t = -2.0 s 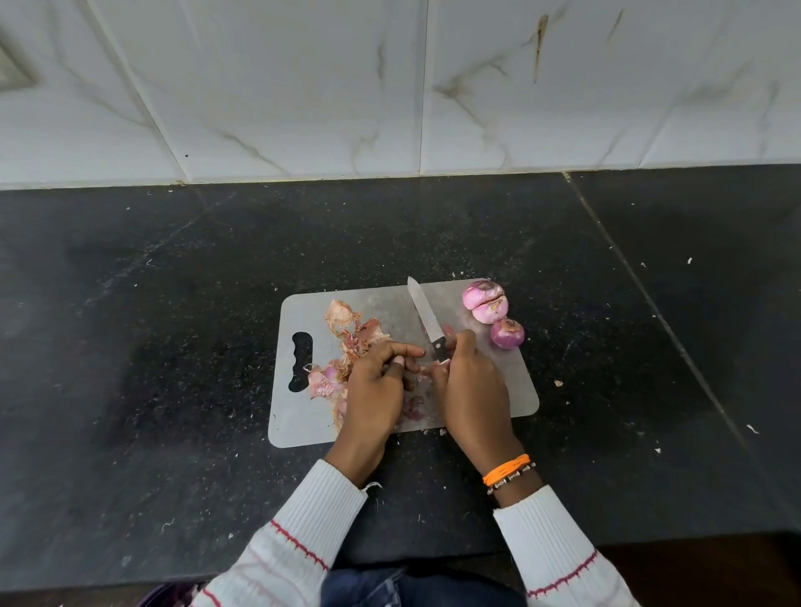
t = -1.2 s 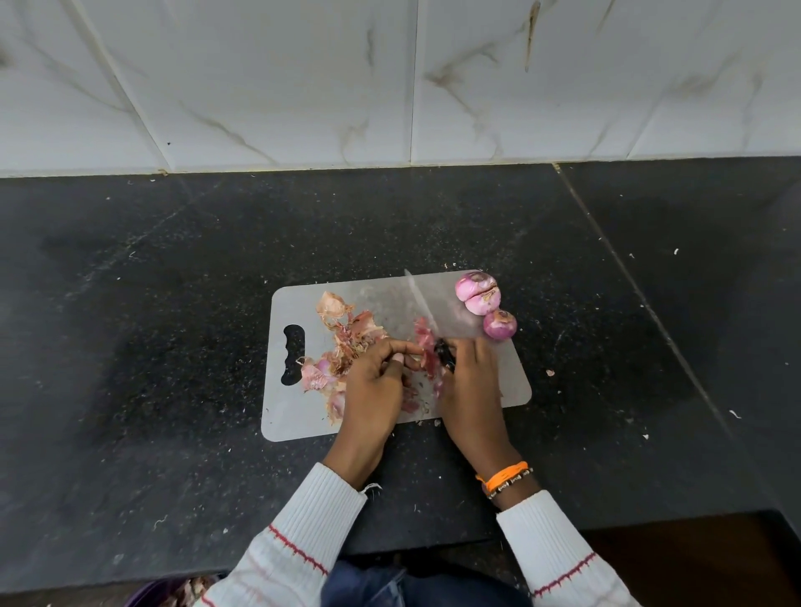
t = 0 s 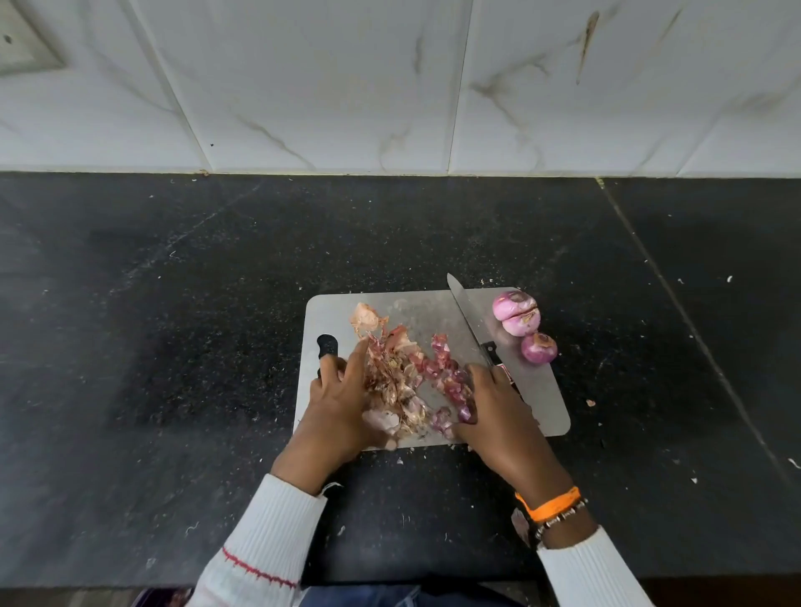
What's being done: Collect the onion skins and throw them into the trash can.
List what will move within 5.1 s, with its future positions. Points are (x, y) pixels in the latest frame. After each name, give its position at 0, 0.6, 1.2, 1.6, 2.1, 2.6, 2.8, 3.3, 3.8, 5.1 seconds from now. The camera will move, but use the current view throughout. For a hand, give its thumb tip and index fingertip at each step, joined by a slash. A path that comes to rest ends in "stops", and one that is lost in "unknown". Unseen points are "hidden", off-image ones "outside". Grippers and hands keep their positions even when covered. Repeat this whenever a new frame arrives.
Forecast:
large bunch of onion skins: (403, 375) (401, 360) (398, 363) (395, 361) (217, 455) outside outside outside stops
left hand: (393, 444)/(370, 333) (380, 399)/(388, 297) (380, 368)/(388, 362) (378, 365)/(389, 355) (185, 478)/(189, 461) outside outside outside outside (280, 463)/(305, 453)
right hand: (443, 420)/(458, 361) (404, 405)/(426, 307) (416, 361)/(402, 341) (405, 357)/(397, 340) (203, 463)/(192, 447) outside outside outside outside (326, 475)/(310, 437)

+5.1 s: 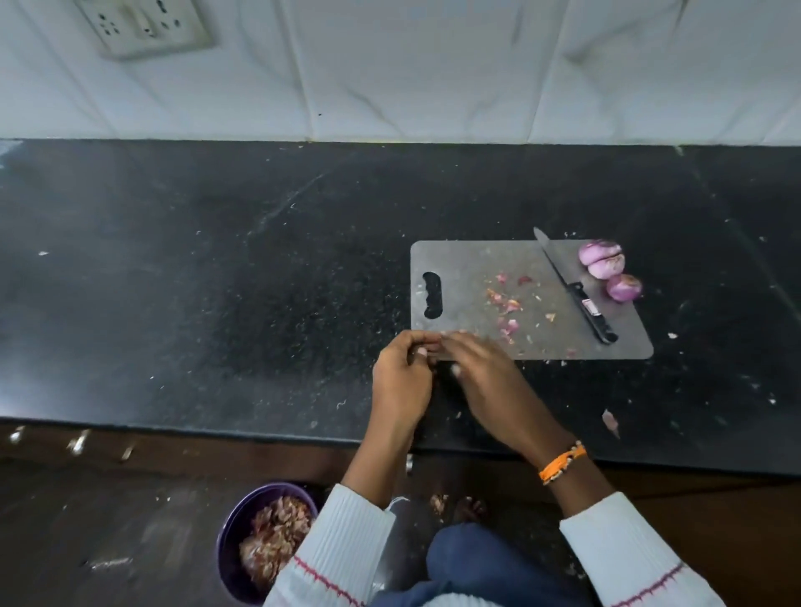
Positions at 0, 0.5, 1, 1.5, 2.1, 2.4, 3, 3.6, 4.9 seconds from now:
small onion skin scraps: (507, 308) (515, 299) (495, 294) (495, 294) (495, 294) (495, 294) (495, 294) (495, 294) (489, 301)
left hand: (416, 353)/(442, 342) (481, 344)/(462, 307) (496, 339)/(469, 287) (503, 345)/(495, 293) (490, 342)/(489, 299) (474, 344)/(481, 295) (469, 341)/(472, 289) (470, 310)/(473, 274) (441, 307)/(454, 269)
right hand: (454, 364)/(437, 337) (514, 315)/(539, 282) (576, 344)/(567, 336) (589, 385)/(586, 385) (579, 400)/(591, 390) (588, 338)/(556, 337) (529, 323)/(510, 325) (553, 312)/(556, 280) (503, 303)/(499, 256)

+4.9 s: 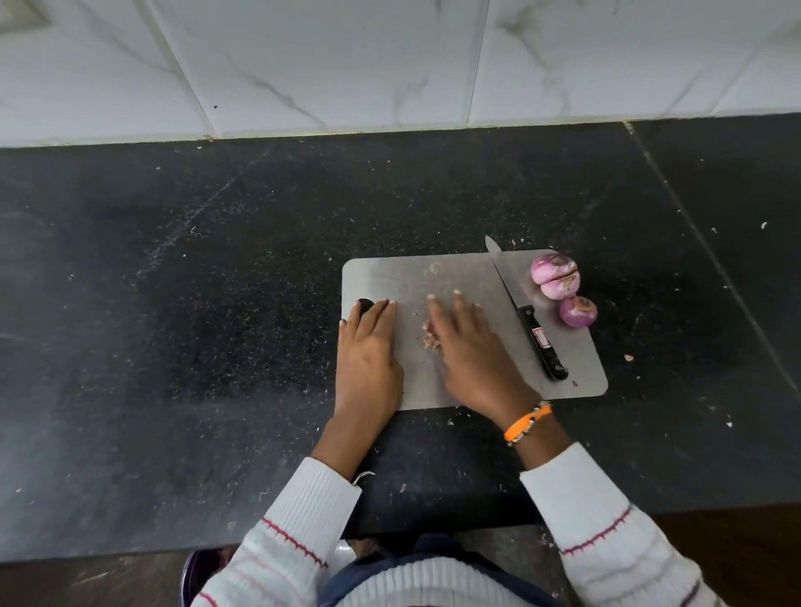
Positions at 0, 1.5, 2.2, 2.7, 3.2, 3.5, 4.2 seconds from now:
small onion skin scraps: (432, 335) (472, 331) (478, 338) (474, 335) (467, 336) (322, 465) outside
left hand: (375, 353)/(387, 305) (417, 390)/(427, 382) (434, 342)/(442, 339) (447, 334)/(454, 336) (413, 336)/(420, 328) (290, 463)/(290, 455) outside
right hand: (446, 343)/(437, 287) (474, 329)/(466, 320) (481, 332)/(475, 325) (480, 334)/(474, 327) (475, 339)/(468, 330) (331, 467)/(315, 465) outside

